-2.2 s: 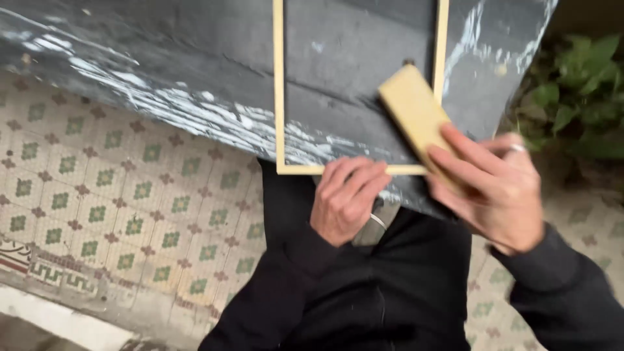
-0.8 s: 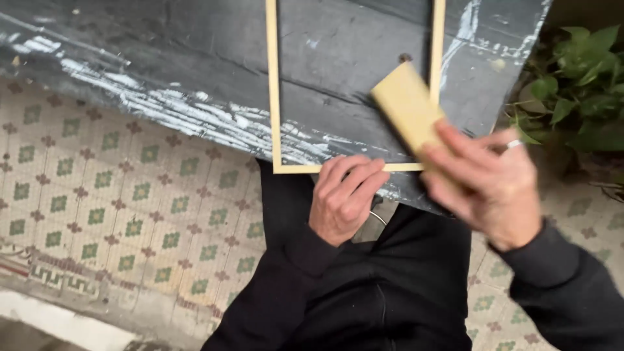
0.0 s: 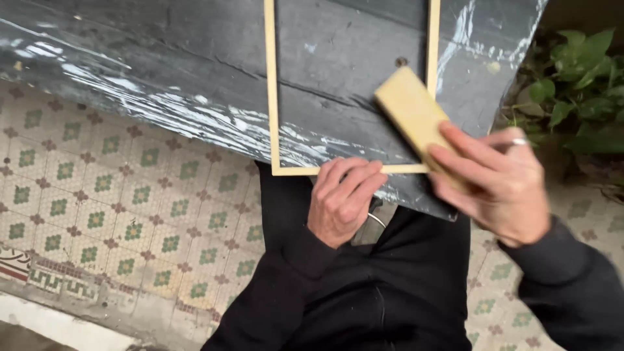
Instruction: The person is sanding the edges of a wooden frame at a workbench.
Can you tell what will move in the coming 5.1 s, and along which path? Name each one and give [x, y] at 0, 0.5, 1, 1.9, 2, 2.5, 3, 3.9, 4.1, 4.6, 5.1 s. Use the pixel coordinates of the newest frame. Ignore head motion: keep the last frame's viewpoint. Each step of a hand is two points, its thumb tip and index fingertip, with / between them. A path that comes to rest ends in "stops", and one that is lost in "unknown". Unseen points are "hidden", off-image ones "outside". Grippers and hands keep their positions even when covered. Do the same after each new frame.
wooden sanding block: [421, 129] [440, 147] [427, 162] [437, 132] [410, 150] [412, 143] [421, 135] [430, 156] [415, 168] [412, 158] [488, 181]
rectangular wooden frame: [351, 62] [356, 60] [353, 61] [356, 65] [349, 67] [354, 64] [354, 62] [354, 62] [352, 67] [360, 68] [330, 48]
left hand: [370, 189]/[380, 177] [372, 183]/[381, 172] [370, 182]/[383, 167] [374, 183]/[384, 173] [379, 184]/[389, 172] [380, 186]/[388, 175] [375, 187]/[385, 175] [374, 185]/[387, 170] [378, 185]/[388, 172] [381, 186]/[390, 174] [397, 180]/[404, 165]
right hand: [437, 196]/[431, 166] [449, 212]/[433, 179] [446, 208]/[436, 174] [440, 202]/[433, 173] [440, 187]/[439, 152] [443, 190]/[442, 158] [448, 190]/[445, 158] [443, 207]/[433, 172] [443, 195]/[438, 163] [458, 190]/[459, 156] unknown

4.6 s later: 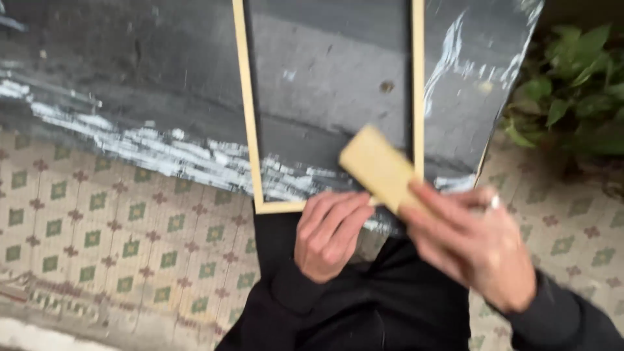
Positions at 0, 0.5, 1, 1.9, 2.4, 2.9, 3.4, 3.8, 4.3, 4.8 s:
wooden sanding block: [394, 181] [476, 198] [550, 213] [406, 153] [428, 167] [414, 182] [407, 193] [419, 154] [429, 170] [424, 190]
rectangular wooden frame: [331, 90] [298, 72] [299, 76] [318, 82] [324, 79] [316, 83] [322, 84] stops
left hand: [363, 214]/[370, 203] [378, 207]/[384, 193] [407, 228]/[400, 188] [359, 204]/[365, 193] [359, 206]/[366, 195] [359, 210]/[367, 197] stops

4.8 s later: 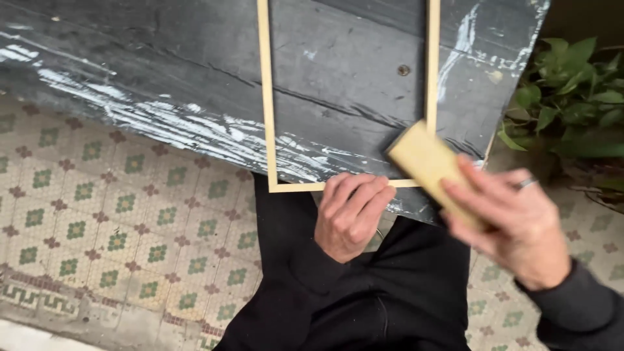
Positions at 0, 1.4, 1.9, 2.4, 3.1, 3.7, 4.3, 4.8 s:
wooden sanding block: [441, 177] [447, 183] hidden hidden [441, 151] [420, 32] [407, 125] [408, 168]
rectangular wooden frame: [349, 73] [358, 79] [342, 62] [325, 66] [330, 56] [333, 89] [322, 85] [322, 78]
left hand: [381, 195]/[389, 184] [382, 199]/[391, 183] [400, 195]/[406, 187] [418, 210]/[422, 173] [353, 34]/outside [369, 9]/outside [361, 6]/outside [365, 5]/outside

